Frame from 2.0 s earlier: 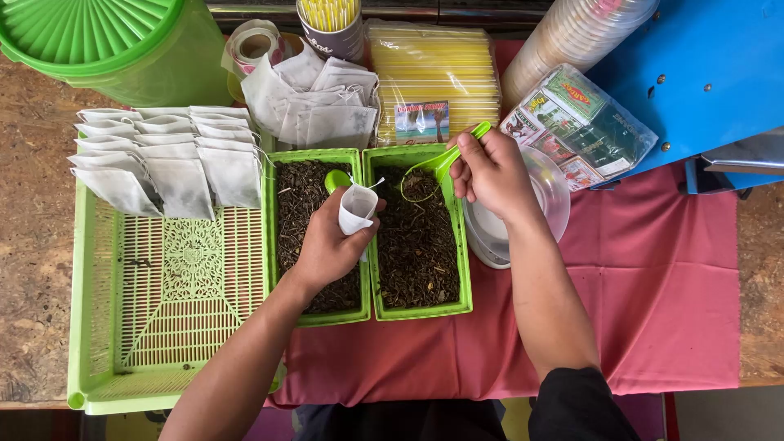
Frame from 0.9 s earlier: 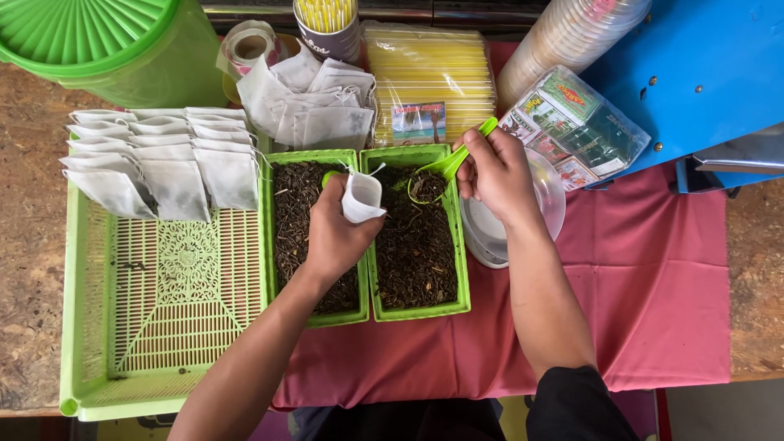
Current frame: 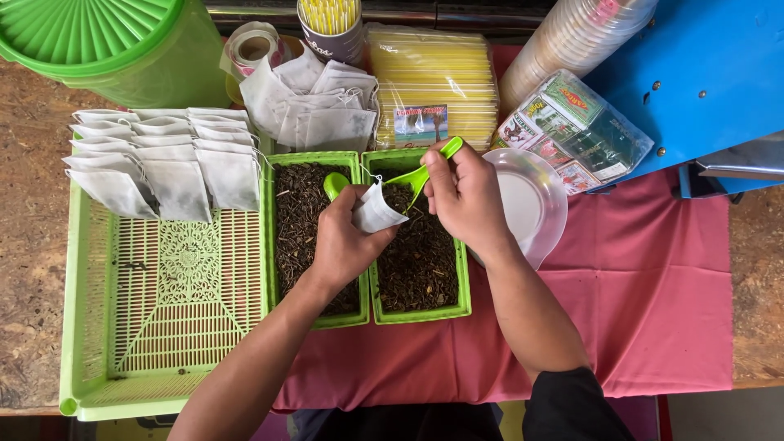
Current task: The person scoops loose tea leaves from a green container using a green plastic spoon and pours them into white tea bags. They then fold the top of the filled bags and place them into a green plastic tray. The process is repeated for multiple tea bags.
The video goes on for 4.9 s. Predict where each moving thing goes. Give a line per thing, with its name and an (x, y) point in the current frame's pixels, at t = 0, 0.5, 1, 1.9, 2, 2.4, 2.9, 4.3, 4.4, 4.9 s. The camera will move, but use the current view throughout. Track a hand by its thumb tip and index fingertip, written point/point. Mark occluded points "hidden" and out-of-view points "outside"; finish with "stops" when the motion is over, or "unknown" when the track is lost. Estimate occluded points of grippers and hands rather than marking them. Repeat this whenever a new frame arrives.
green plastic spoon: (416, 180) (413, 181) (403, 186) (398, 190) (398, 191) (414, 182) (418, 216) (405, 174) (409, 174) (415, 177)
white drawstring tea bag: (377, 211) (381, 211) (382, 211) (379, 212) (380, 212) (371, 207) (358, 201) stops
left hand: (396, 226)/(374, 200) (398, 230)/(374, 191) (398, 227)/(381, 196) (396, 221)/(375, 196) (396, 218)/(377, 201) (393, 214)/(376, 199) (381, 208)/(368, 200) stops
right hand: (433, 154)/(424, 165) (429, 158)/(422, 165) (411, 172)/(404, 175) (411, 176)/(402, 183) (409, 178)/(402, 181) (435, 175)/(425, 171) (420, 187)/(421, 197) (410, 175)/(404, 164) (414, 173)/(410, 166) (421, 173)/(418, 171)

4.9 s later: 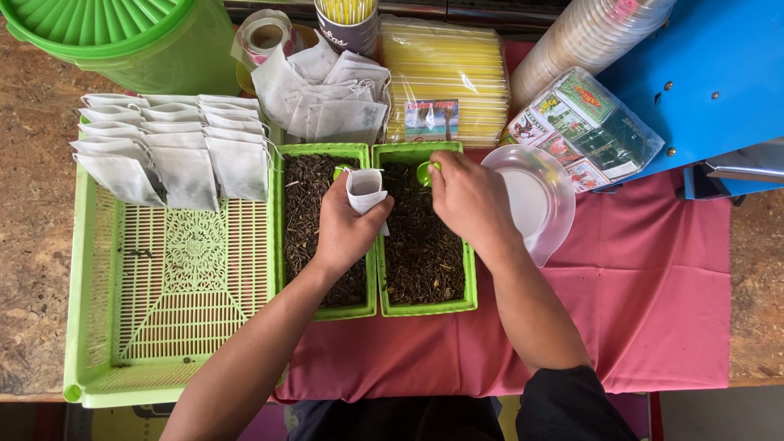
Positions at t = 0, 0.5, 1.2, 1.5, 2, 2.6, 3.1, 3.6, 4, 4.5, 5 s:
green plastic spoon: (426, 172) (413, 192) (416, 196) (439, 178) (454, 165) (459, 159) (459, 161) (456, 165) (460, 163) (454, 161) (421, 178)
white drawstring tea bag: (366, 192) (367, 193) (365, 191) (366, 191) (371, 198) (377, 198) (374, 197) (375, 198) (375, 199) (381, 198) (382, 206)
left hand: (388, 200)/(375, 192) (388, 200)/(376, 193) (386, 198)/(377, 193) (385, 198)/(379, 194) (394, 212)/(379, 192) (392, 211)/(372, 193) (391, 211)/(372, 195) (390, 213)/(372, 194) (390, 212)/(372, 193) (395, 213)/(377, 190) (401, 218)/(381, 187)
right hand: (433, 167)/(429, 165) (421, 181)/(412, 180) (422, 182)/(414, 189) (451, 160)/(442, 169) (475, 141)/(465, 148) (486, 131)/(473, 140) (485, 133)/(471, 141) (480, 137)/(468, 144) (484, 135)/(471, 144) (482, 135)/(467, 142) (439, 159)/(426, 165)

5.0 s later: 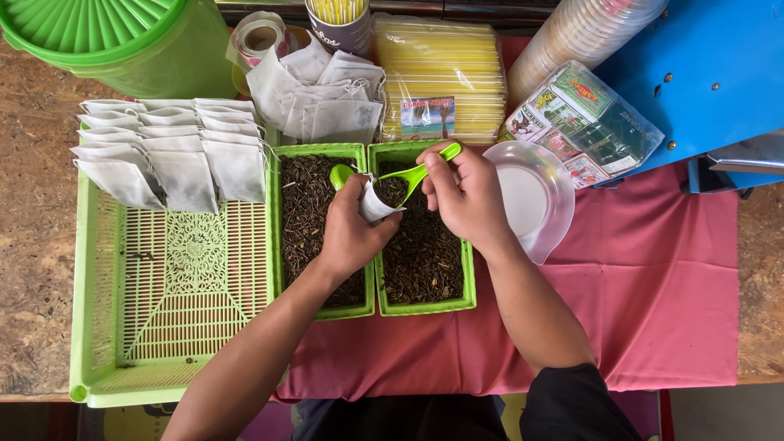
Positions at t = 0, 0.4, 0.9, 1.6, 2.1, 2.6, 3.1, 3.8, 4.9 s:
green plastic spoon: (414, 176) (412, 177) (417, 175) (408, 185) (389, 192) (372, 202) (437, 170) (432, 161) (432, 161)
left hand: (397, 216)/(376, 186) (394, 216)/(376, 181) (391, 216)/(384, 189) (401, 222)/(392, 187) (397, 216)/(392, 185) (395, 214)/(389, 182) (399, 218)/(389, 186) (400, 217)/(389, 185) (407, 223)/(405, 207)
right hand: (431, 156)/(419, 163) (430, 162)/(418, 168) (440, 158)/(428, 162) (428, 164)/(416, 167) (420, 169)/(408, 170) (411, 183)/(401, 179) (459, 147)/(449, 150) (393, 216)/(378, 188) (401, 210)/(399, 190)

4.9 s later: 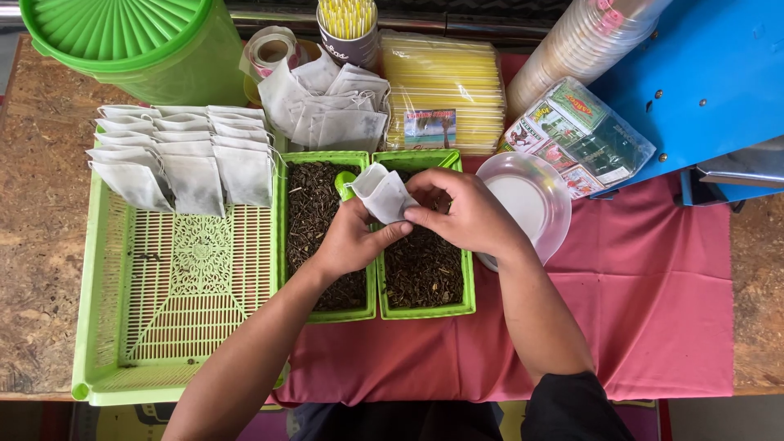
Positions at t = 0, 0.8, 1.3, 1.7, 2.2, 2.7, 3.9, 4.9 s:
white drawstring tea bag: (385, 195) (378, 199) (388, 194) (385, 184) (382, 193) (398, 191) (406, 193) (410, 207)
left hand: (409, 227)/(408, 212) (398, 212)/(399, 204) (402, 219)/(397, 197) (397, 218)/(398, 211) (394, 209)/(389, 190) (393, 219)/(392, 210) (401, 219)/(394, 185) (404, 223)/(400, 210)
right hand: (404, 214)/(402, 195) (406, 205)/(406, 197) (401, 205)/(396, 189) (407, 197)/(410, 186) (405, 203)/(411, 197) (432, 188)/(418, 185) (411, 197)/(424, 218) (418, 208)/(429, 216)

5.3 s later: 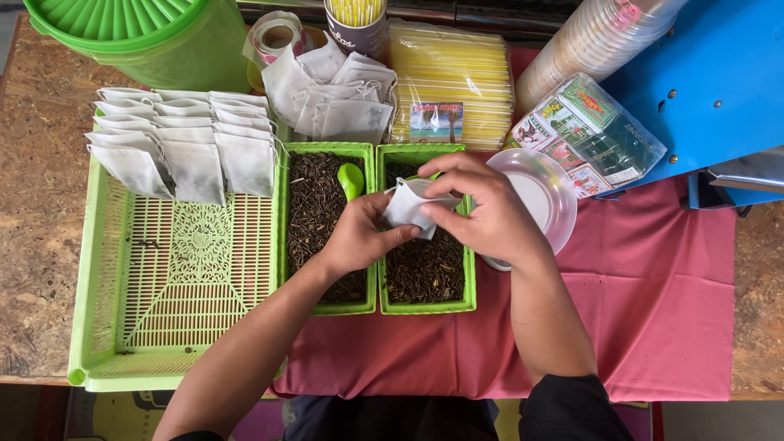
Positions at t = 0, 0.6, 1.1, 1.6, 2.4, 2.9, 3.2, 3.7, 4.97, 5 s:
white drawstring tea bag: (415, 207) (402, 189) (411, 200) (419, 196) (418, 200) (418, 202) stops
left hand: (417, 233)/(412, 215) (412, 206)/(398, 189) (387, 196)/(392, 180) (366, 184)/(356, 147) (386, 195)/(382, 179) (376, 184)/(375, 184) (379, 189)/(376, 171) (376, 188)/(373, 189) (388, 189)/(387, 188) (388, 189)/(386, 189)
right hand: (423, 206)/(426, 200) (441, 194)/(432, 140) (425, 196)/(423, 197) (438, 190)/(429, 191) (434, 195)/(428, 196) stops

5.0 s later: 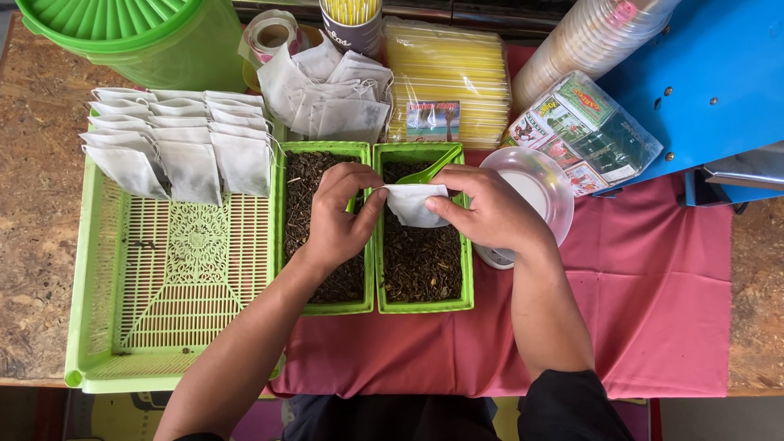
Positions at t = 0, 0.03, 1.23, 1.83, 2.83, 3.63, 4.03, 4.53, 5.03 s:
white drawstring tea bag: (416, 205) (418, 204) (417, 204) (419, 203) (401, 185) (463, 195) (496, 208) (504, 219) (505, 214)
left hand: (384, 187)/(383, 186) (384, 188)/(382, 187) (367, 185)/(377, 189) (395, 210)/(386, 152) (410, 215)/(404, 202) (476, 213)/(465, 208) (503, 226)/(495, 218) (506, 233)/(501, 223) (507, 231)/(503, 218)
right hand: (433, 197)/(424, 197) (433, 197)/(425, 197) (433, 196)/(429, 196) (435, 196)/(432, 198) (414, 176)/(419, 183) (562, 197)/(563, 189) (559, 250)/(559, 246) (517, 272)/(512, 261) (519, 276)/(510, 264)

